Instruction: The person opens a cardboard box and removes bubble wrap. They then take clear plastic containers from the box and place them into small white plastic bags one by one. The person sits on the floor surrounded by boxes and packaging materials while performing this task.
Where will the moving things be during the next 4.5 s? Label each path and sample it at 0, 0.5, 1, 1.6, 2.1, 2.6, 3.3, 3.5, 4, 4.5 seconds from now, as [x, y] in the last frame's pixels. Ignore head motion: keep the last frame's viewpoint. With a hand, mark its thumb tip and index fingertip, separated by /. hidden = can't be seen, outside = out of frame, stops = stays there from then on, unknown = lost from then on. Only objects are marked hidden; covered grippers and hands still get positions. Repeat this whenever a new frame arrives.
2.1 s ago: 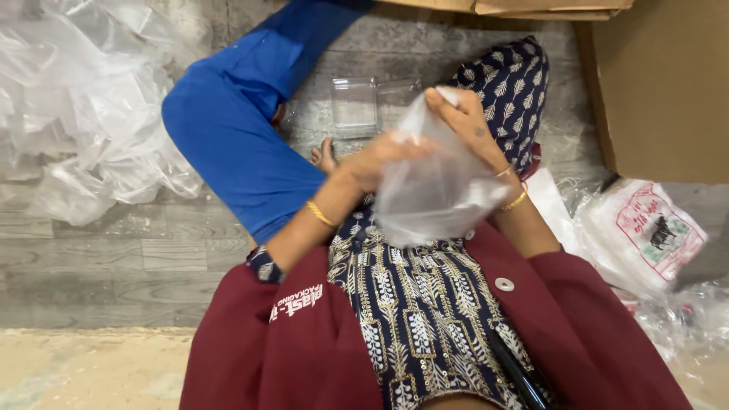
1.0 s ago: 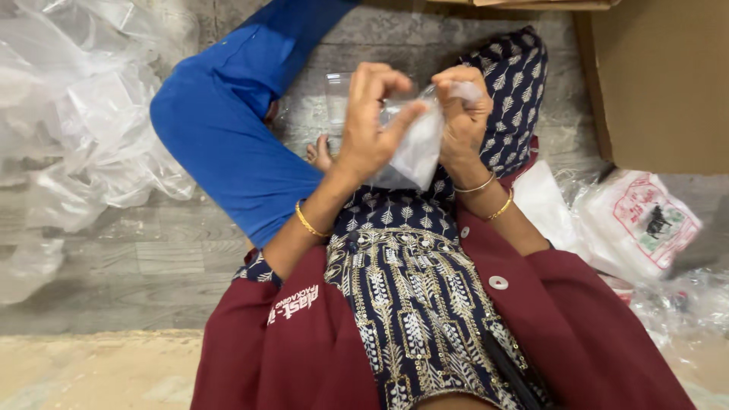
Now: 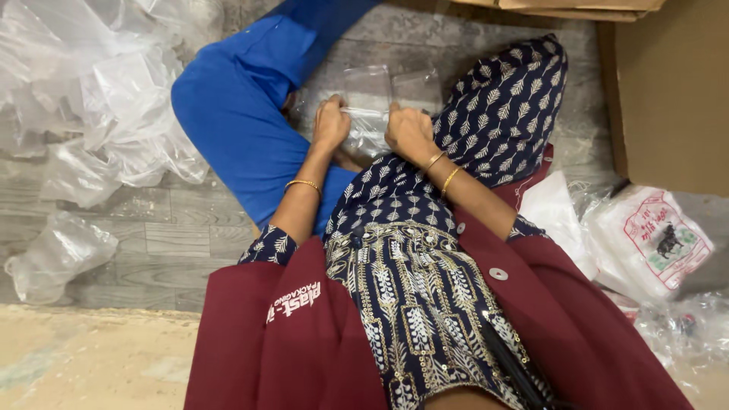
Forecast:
bunch of thin plastic bags: [371, 131] [370, 121] [372, 118] [458, 180] [516, 145] [470, 138] [460, 153] [444, 169] [437, 123] [505, 166]
clear plastic container: [367, 89] [359, 78] [357, 67] [460, 119] [517, 197] [59, 6] hidden hidden hidden hidden
clear plastic container: [416, 91] [416, 91] [416, 91] [416, 91] [416, 91] [416, 91] [416, 91] [416, 91] [416, 91] [514, 118]
thin translucent plastic bag: [367, 116] [360, 98] [358, 84] [454, 146] [495, 193] outside hidden hidden hidden hidden
thin translucent plastic bag: hidden hidden hidden hidden hidden hidden hidden [438, 153] [428, 98] [541, 129]
left hand: [340, 109]/[343, 102] [335, 93]/[334, 86] [331, 80]/[331, 80] [406, 120]/[402, 114] [473, 154]/[488, 160] outside/[17, 9] [465, 118]/[461, 123] [419, 127]/[412, 115] [391, 88]/[387, 73] [454, 97]/[453, 98]
right hand: [393, 122]/[395, 110] [392, 98]/[386, 90] [383, 74]/[385, 56] [497, 121]/[493, 130] [499, 133]/[505, 121] [513, 97]/[524, 96] [480, 85]/[461, 100] [494, 104]/[488, 125] [452, 87]/[458, 94] [532, 131]/[525, 116]

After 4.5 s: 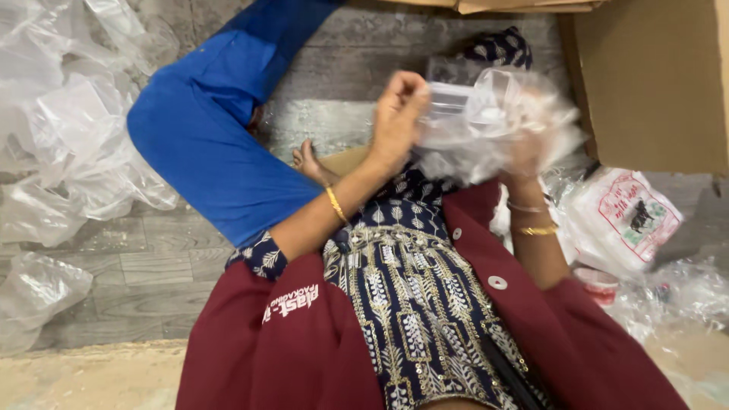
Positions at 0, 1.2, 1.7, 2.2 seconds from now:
bunch of thin plastic bags: [473, 154] outside outside outside
left hand: [416, 92]/[415, 93] outside outside outside
right hand: [494, 118]/[486, 104] outside outside outside

